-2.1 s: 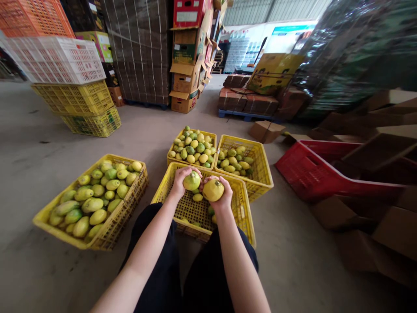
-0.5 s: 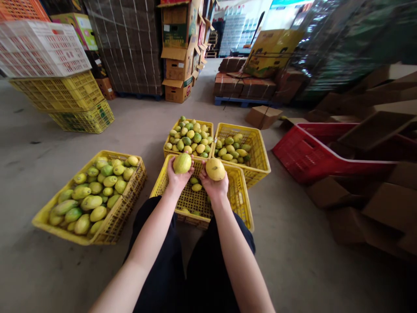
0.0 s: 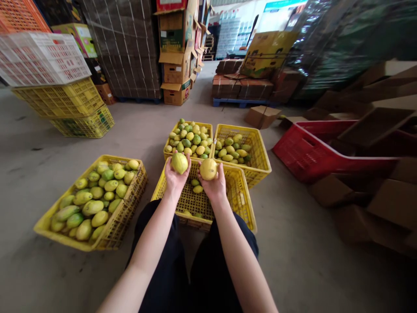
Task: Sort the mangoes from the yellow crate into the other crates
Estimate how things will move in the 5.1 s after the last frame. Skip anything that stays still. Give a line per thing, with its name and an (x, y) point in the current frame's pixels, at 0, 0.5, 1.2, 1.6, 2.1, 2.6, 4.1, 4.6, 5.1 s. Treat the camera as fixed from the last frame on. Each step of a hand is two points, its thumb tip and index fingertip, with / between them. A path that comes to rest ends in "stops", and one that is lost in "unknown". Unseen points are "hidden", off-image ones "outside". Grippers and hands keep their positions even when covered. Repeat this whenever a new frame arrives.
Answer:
yellow-green mango: (179, 163) (177, 161) (174, 165) (177, 164) (180, 164) (178, 167) (189, 172) (183, 168) (188, 166)
large yellow mango: (208, 169) (206, 171) (205, 170) (208, 174) (211, 171) (216, 174) (216, 179) (210, 175) (204, 132)
left hand: (170, 157)/(176, 152) (165, 156)/(176, 152) (166, 157)/(176, 154) (168, 157)/(178, 153) (171, 157)/(182, 154) (171, 159)/(175, 153) (183, 167)/(186, 165) (179, 162)/(180, 162) (183, 160)/(184, 162)
right hand: (216, 162)/(207, 161) (212, 164)/(203, 165) (214, 166)/(203, 162) (213, 164)/(209, 165) (218, 166)/(211, 162) (226, 169)/(220, 160) (221, 174)/(220, 171) (212, 166)/(213, 166) (202, 123)/(202, 125)

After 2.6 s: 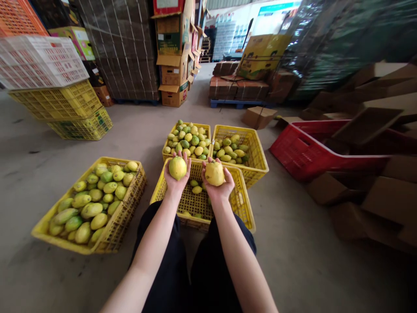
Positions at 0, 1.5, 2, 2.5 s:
yellow-green mango: (177, 168) (188, 172) (183, 168) (187, 167)
large yellow mango: (215, 174) (214, 179) (209, 175) (202, 133)
left hand: (171, 160)/(174, 153) (182, 167)/(185, 166) (178, 163)/(179, 163) (182, 161)/(183, 162)
right hand: (224, 168)/(218, 160) (220, 173)/(218, 171) (211, 166)/(212, 166) (200, 124)/(201, 126)

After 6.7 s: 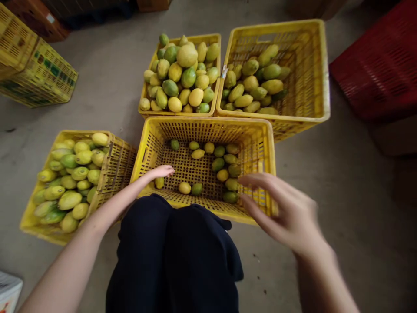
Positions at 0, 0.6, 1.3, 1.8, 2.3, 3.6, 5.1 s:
small green and yellow mango: (218, 163) (218, 163) (218, 163) (218, 163) (216, 169) (138, 170) (132, 175)
large green mango: (197, 189) (196, 189) (229, 184) (248, 170) (249, 170) (173, 189) (158, 206)
left hand: (175, 173)/(174, 174) (170, 172)/(171, 174) (180, 169)/(180, 170) (214, 166)/(218, 160) (219, 175)/(223, 168) (123, 145)/(138, 153) (115, 166)/(128, 168)
right hand: (243, 201)/(238, 190) (199, 190)/(194, 188) (224, 190)/(219, 183) (247, 180)/(253, 162) (247, 180)/(251, 161) (194, 163)/(167, 166) (161, 184)/(165, 183)

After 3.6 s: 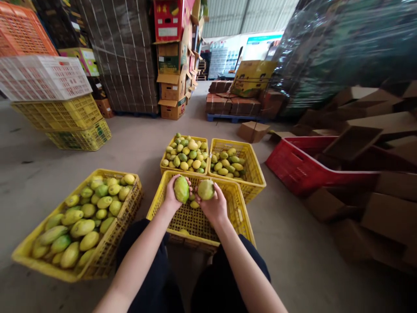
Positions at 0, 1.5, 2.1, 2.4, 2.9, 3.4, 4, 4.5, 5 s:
small green and yellow mango: (181, 189) (171, 194) (179, 194) (181, 198) (182, 197) (177, 195) (175, 193) (175, 195) (174, 202)
large green mango: (206, 190) (193, 204) (203, 205) (203, 205) (203, 203) (203, 197) (200, 195) (201, 198) (200, 205)
left hand: (180, 175)/(186, 179) (164, 188)/(174, 188) (174, 189)/(185, 189) (176, 191)/(188, 195) (177, 190)/(182, 192) (172, 188)/(180, 186) (169, 188)/(176, 180) (169, 188)/(174, 184) (170, 191)/(171, 193)
right hand: (212, 182)/(201, 184) (194, 195)/(194, 197) (204, 192)/(201, 191) (204, 191)/(201, 191) (208, 195)/(207, 196) (209, 190)/(203, 188) (207, 189)/(200, 185) (207, 191)/(203, 187) (202, 194)/(200, 194)

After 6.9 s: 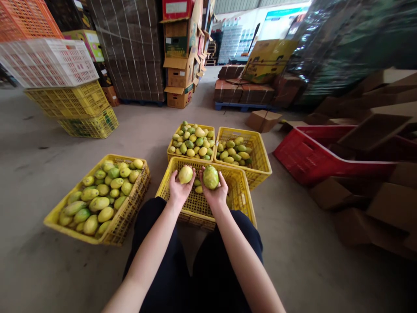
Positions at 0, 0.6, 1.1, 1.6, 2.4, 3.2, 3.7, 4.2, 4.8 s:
small green and yellow mango: (186, 174) (186, 171) (187, 170) (188, 171) (187, 171) (186, 172) (189, 180) (190, 181) (185, 178)
left hand: (178, 170)/(184, 165) (181, 170)/(184, 163) (181, 168)/(185, 164) (182, 169)/(186, 167) (180, 168)/(186, 167) (191, 174)/(189, 166) (199, 191)/(187, 168) (197, 192)/(190, 169) (194, 189)/(181, 168)
right hand: (218, 172)/(212, 167) (215, 175)/(212, 169) (217, 170)/(213, 170) (215, 170)/(212, 171) (211, 170)/(209, 173) (205, 176)/(205, 173) (201, 184)/(216, 170) (200, 188)/(214, 169) (203, 188)/(221, 169)

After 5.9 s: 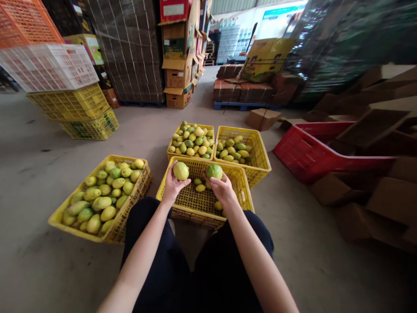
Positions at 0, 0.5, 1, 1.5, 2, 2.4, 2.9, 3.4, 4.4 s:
small green and yellow mango: (180, 171) (176, 178) (177, 177) (188, 185) (187, 182) (219, 171) (211, 176) (210, 181) hidden
large green mango: (214, 172) (212, 181) (208, 181) (198, 178) (192, 177) (187, 177) (187, 178) (183, 179) (181, 179)
left hand: (191, 180)/(178, 162) (172, 169)/(179, 170) (171, 168)/(179, 166) (183, 174)/(188, 175) (179, 172)/(188, 170) (181, 170)/(187, 168) (179, 170)/(186, 169) (178, 169)/(181, 170) (176, 174)/(183, 172)
right hand: (211, 179)/(216, 168) (214, 172)/(207, 170) (210, 174)/(204, 168) (200, 171)/(200, 169) (181, 190)/(185, 175) (219, 169)/(220, 165) (217, 168)/(210, 170) (214, 170)/(209, 173) unknown

